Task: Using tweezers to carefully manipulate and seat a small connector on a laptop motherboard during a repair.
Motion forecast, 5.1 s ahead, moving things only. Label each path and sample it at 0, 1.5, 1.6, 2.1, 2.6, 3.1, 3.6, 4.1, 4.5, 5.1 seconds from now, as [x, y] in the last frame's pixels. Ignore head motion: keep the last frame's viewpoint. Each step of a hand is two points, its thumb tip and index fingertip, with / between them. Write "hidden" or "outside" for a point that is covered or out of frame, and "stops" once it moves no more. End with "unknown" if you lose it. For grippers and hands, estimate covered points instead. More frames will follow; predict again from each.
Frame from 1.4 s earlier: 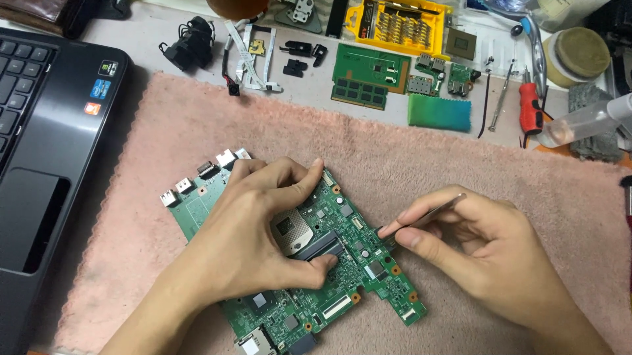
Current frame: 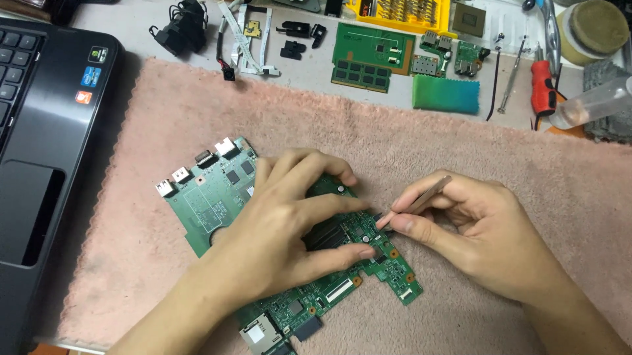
green laptop motherboard: [286, 240] [280, 247] [278, 247] [282, 251] [272, 221] [289, 185] [281, 239] [280, 234] stops
metal tweezers: [416, 205] [435, 195] [436, 195] [422, 221] [579, 151] outside [493, 213] [428, 239] [424, 251] [427, 240]
left hand: [372, 258]/[371, 212] [328, 200]/[337, 182] [323, 196]/[333, 178] [342, 207]/[349, 191] [349, 239]/[338, 139] [317, 188]/[336, 142] [352, 257]/[340, 200] [343, 241]/[333, 206] [340, 242]/[331, 202] [342, 241]/[325, 198]
right hand: [395, 226]/[393, 214] [421, 209]/[424, 194] [422, 210]/[425, 195] [393, 242]/[379, 218] [543, 136]/[525, 144] outside [461, 224]/[449, 215] [402, 234]/[405, 240] [391, 245]/[402, 249] [403, 244]/[428, 242]

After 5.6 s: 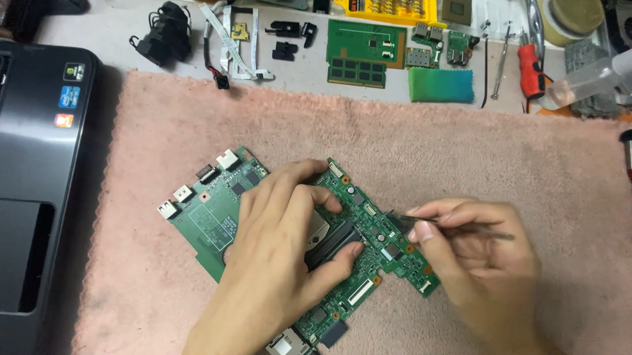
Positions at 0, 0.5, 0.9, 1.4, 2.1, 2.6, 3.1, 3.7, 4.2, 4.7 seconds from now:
metal tweezers: [452, 226] [471, 228] [439, 246] [431, 244] [429, 242] [428, 238] [431, 239] [439, 242] [429, 243] [428, 241]
left hand: [358, 247]/[332, 210] [352, 255]/[330, 210] [347, 266]/[333, 224] [348, 266]/[337, 211] [345, 266]/[333, 195] [345, 264]/[330, 194] [345, 264]/[328, 194] [346, 267]/[327, 197] [345, 266]/[328, 201] [347, 265]/[332, 199]
right hand: [422, 230]/[444, 226] [437, 236]/[462, 220] [418, 252]/[437, 236] [415, 249]/[427, 240] [415, 246]/[423, 239] [414, 240]/[422, 237] [411, 243]/[426, 237] [416, 244]/[436, 240] [413, 245]/[426, 243] [412, 243]/[421, 241]

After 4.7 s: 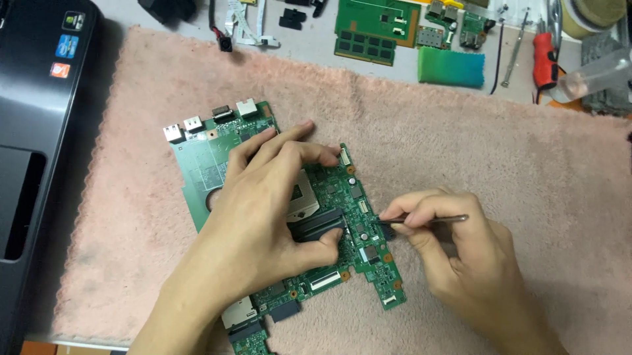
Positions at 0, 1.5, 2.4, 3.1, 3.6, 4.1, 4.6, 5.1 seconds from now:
green laptop motherboard: [284, 220] [286, 222] [284, 225] [284, 222] [286, 217] [287, 220] [293, 213] [295, 211]
metal tweezers: [422, 221] [426, 208] [424, 208] [427, 203] [425, 212] [428, 209] [438, 212] [430, 215]
left hand: [338, 239]/[328, 170] [334, 245]/[328, 174] [335, 245]/[322, 182] [337, 241]/[323, 177] [336, 237]/[328, 173] [336, 239]/[329, 174] [350, 222]/[332, 155] [356, 214]/[332, 149]
right hand: [406, 223]/[415, 220] [405, 218]/[418, 209] [402, 217]/[417, 210] [409, 218]/[428, 204] [407, 225]/[425, 215] [406, 223]/[425, 207] [407, 214]/[417, 203] [402, 211]/[406, 204]

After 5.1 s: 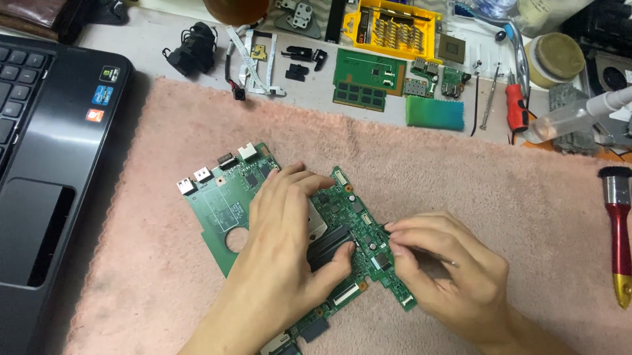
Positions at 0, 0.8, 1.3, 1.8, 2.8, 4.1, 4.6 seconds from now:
metal tweezers: [420, 248] [421, 248] [420, 248] [430, 255] [413, 249] [412, 193] [412, 192]
left hand: [352, 246]/[331, 188] [353, 247]/[332, 188] [352, 249]/[331, 188] [348, 249]/[329, 186] [347, 252]/[325, 191] [353, 244]/[342, 214] [353, 245]/[343, 215]
right hand: [395, 244]/[397, 238] [395, 240]/[394, 238] [396, 239]/[395, 235] [396, 234]/[393, 232] [388, 229]/[385, 231] [398, 207]/[414, 193] [398, 208]/[412, 193]

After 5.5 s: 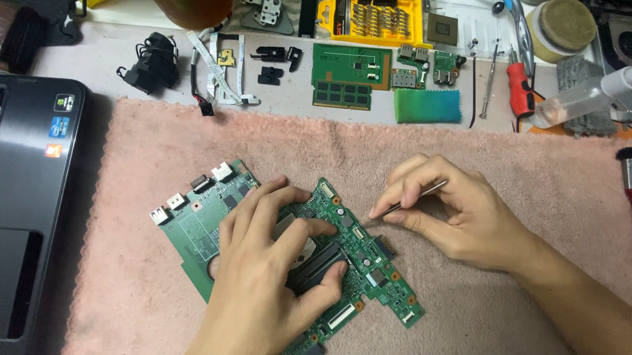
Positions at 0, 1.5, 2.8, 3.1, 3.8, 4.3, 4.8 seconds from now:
metal tweezers: [405, 203] [416, 238] [397, 220] [395, 220] [395, 222] [403, 219] [399, 242]
left hand: [344, 267]/[331, 234] [340, 266]/[326, 236] [341, 266]/[330, 234] [342, 267]/[329, 235] [342, 267]/[329, 235] [343, 266]/[329, 234] [340, 267]/[321, 224]
right hand: [389, 219]/[404, 205] [391, 259]/[399, 239] [380, 236]/[387, 227] [379, 237]/[387, 228] [375, 237]/[384, 230] [386, 234]/[394, 225] [377, 253]/[385, 238]

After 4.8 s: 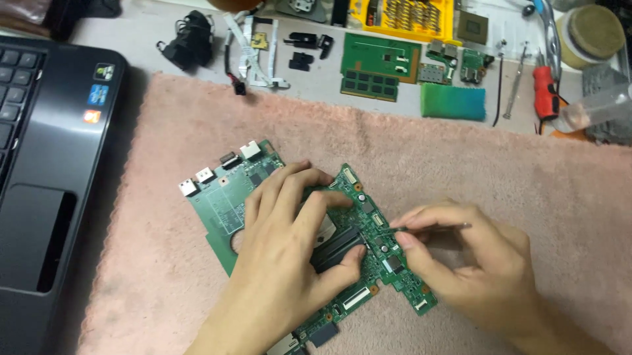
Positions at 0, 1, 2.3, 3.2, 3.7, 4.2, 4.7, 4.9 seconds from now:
green laptop motherboard: [307, 246] [290, 260] stops
metal tweezers: [423, 230] [420, 241] [415, 247] stops
left hand: [362, 250]/[347, 207] [364, 245]/[304, 181] stops
right hand: [399, 239]/[409, 224] [389, 230]/[392, 231] [388, 238]/[391, 241] [384, 241]/[390, 242] [386, 240]/[392, 241] [385, 241]/[400, 235] [383, 240]/[395, 242] [384, 241]/[396, 243]

